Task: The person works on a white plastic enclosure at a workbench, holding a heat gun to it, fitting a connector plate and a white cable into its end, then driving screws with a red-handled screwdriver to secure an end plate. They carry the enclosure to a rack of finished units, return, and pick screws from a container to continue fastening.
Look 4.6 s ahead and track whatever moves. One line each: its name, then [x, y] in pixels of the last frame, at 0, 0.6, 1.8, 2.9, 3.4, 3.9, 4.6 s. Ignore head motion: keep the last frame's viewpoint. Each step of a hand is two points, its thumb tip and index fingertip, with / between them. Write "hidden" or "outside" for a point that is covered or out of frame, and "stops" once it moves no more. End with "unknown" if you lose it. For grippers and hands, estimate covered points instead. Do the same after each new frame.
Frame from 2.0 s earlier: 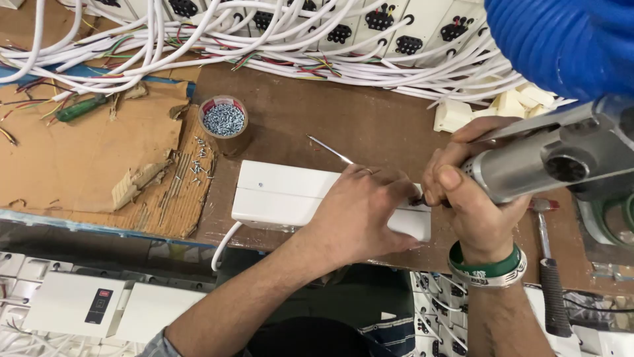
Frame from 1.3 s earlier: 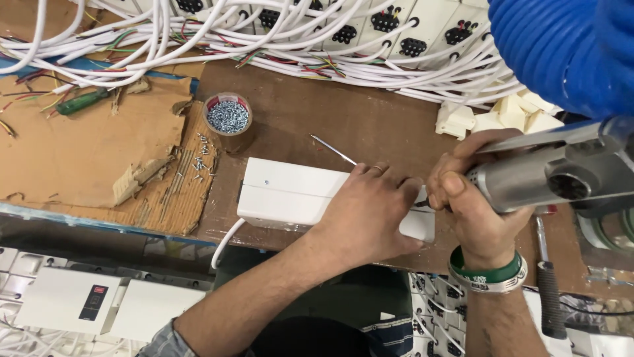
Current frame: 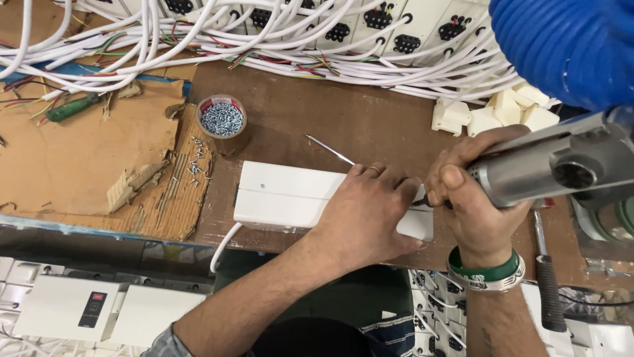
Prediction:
white box enclosure with cable: [323, 200] [322, 200] [324, 199] [327, 231] [331, 210] [324, 269] [335, 242]
silver pneumatic screwdriver: [545, 167] [541, 159] [493, 193] [474, 214] stops
left hand: [415, 246]/[406, 197] [414, 244]/[404, 197] [423, 238]/[418, 203] [245, 270]/[236, 187] [223, 243]/[223, 199] [215, 256]/[229, 228] [254, 282]/[235, 201]
right hand: [444, 172]/[471, 153] [442, 169]/[466, 150] [477, 197]/[511, 195] [438, 252]/[416, 231] [458, 236]/[449, 203] [434, 257]/[401, 247] [368, 276]/[390, 224]

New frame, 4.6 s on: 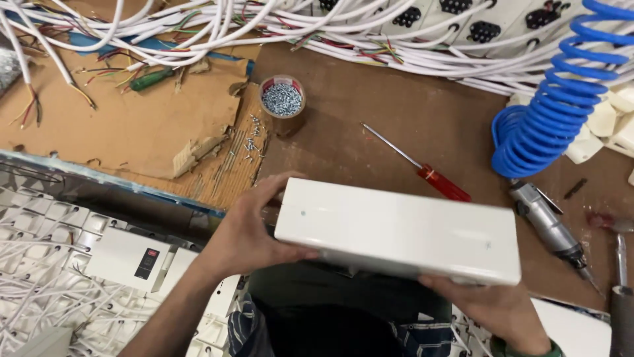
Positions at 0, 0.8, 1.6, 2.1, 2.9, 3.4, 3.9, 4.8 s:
white box enclosure with cable: [396, 231] [388, 219] [388, 224] [384, 225] [395, 226] [395, 219] [435, 146] [443, 140]
left hand: [315, 257]/[303, 177] [317, 243]/[304, 169] [298, 266]/[288, 209] [313, 286]/[298, 213] [336, 303]/[348, 229] [338, 303]/[333, 305] [422, 200]/[426, 227] [431, 152]/[432, 202]
right hand: [424, 272]/[454, 222] [418, 263]/[432, 235] [420, 252]/[435, 226] [466, 207]/[470, 182] [444, 211]/[470, 174] [416, 253]/[408, 240] [408, 245]/[471, 185] [489, 206]/[458, 170]

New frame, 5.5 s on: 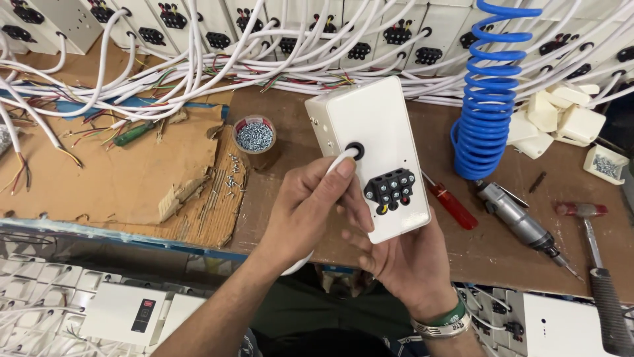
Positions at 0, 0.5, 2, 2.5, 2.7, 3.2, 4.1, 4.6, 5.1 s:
white box enclosure with cable: [371, 154] [366, 188] [382, 173] [351, 199] [340, 210] [347, 161] [331, 133] stops
left hand: [344, 164]/[360, 201] [303, 223]/[312, 222] [376, 123]/[351, 105] [338, 270]/[306, 188] [320, 273]/[297, 210] [328, 239]/[331, 206] [365, 178]/[374, 154] [358, 176]/[372, 156] [357, 177]/[370, 158]
right hand: [418, 193]/[361, 191] [404, 227]/[359, 222] [412, 202]/[360, 199] [395, 240]/[355, 229] [394, 248]/[360, 243] [356, 211]/[382, 152] [371, 219]/[391, 200] [365, 219]/[388, 203] [363, 222]/[387, 205]

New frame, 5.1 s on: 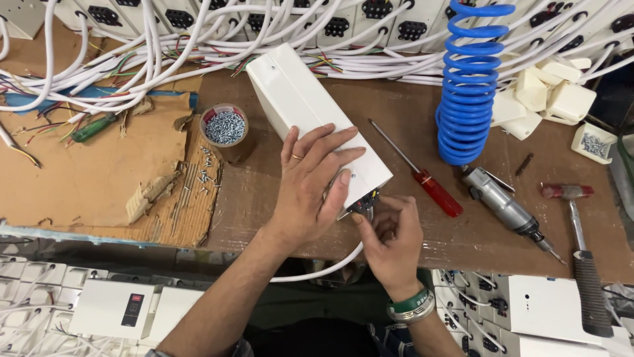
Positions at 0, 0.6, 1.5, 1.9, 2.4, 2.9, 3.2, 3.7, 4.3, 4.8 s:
small white plastic cover: hidden hidden hidden [507, 107] [517, 106] [412, 217] [366, 238] [340, 274] [295, 226] [293, 225]
left hand: [346, 174]/[360, 153] [342, 174]/[358, 151] [341, 176]/[355, 152] [338, 179]/[355, 155] [338, 180]/[354, 156] [359, 239]/[351, 215] [349, 259]/[342, 221] [338, 259]/[341, 235] [288, 221]/[284, 207] [202, 190]/[197, 189]
right hand: [354, 218]/[378, 200] [358, 217]/[377, 202] [443, 164]/[453, 173] [497, 111]/[533, 113] [521, 111]/[552, 103] [445, 231]/[434, 210] [392, 250]/[382, 226] [350, 278]/[348, 257] [315, 252]/[320, 226] [314, 260]/[315, 240]

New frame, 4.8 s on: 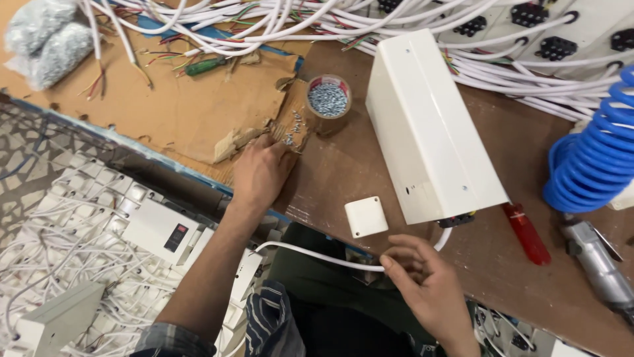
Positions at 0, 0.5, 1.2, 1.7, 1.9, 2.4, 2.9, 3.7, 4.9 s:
red-handled screwdriver: [512, 210] [512, 210] [566, 231] [429, 265] [429, 264] [433, 264] [431, 274] [443, 291] [443, 295]
small white plastic cover: [366, 216] [366, 216] [366, 216] [366, 216] [366, 216] [366, 216] [366, 216] [372, 203] [379, 213]
small metal screw: hidden hidden hidden [358, 181] [359, 180] [361, 180] [378, 190] [390, 205] [397, 213]
left hand: [292, 155]/[287, 152] [293, 161]/[288, 157] [343, 178]/[345, 171] [350, 171]/[356, 179] [350, 171]/[359, 179] [355, 172]/[359, 177] [370, 184]/[379, 184] [376, 218]/[370, 196] [382, 225]/[381, 203]
right hand: [388, 261]/[391, 240] [490, 244]/[503, 240] [557, 271]/[562, 238] [451, 297]/[451, 270] [453, 297]/[455, 272] [447, 295]/[461, 273] [457, 293]/[444, 282] [455, 321]/[459, 300] [449, 331]/[461, 300]

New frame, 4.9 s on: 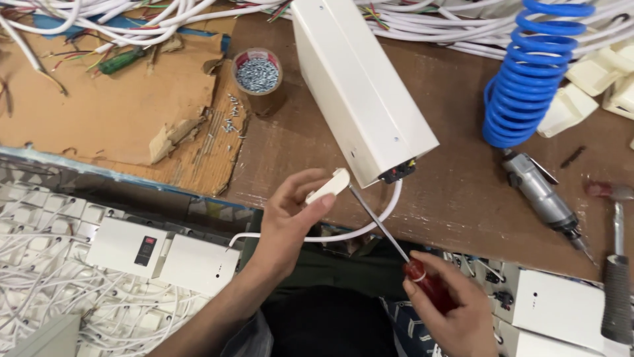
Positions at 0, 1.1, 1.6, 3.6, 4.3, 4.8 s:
red-handled screwdriver: [402, 254] [484, 253] [485, 258] [489, 208] [495, 256] [486, 260]
small white plastic cover: [328, 187] [419, 165] stops
left hand: [329, 199]/[328, 177] [416, 175]/[402, 182] [402, 182]/[399, 189] [405, 187]/[412, 183] [400, 185]/[400, 193] [398, 184]/[404, 189]
right hand: [411, 286]/[419, 255] [496, 292]/[504, 263] [509, 287]/[504, 273] [459, 267]/[461, 251] [500, 281]/[520, 267] [497, 291]/[504, 277]

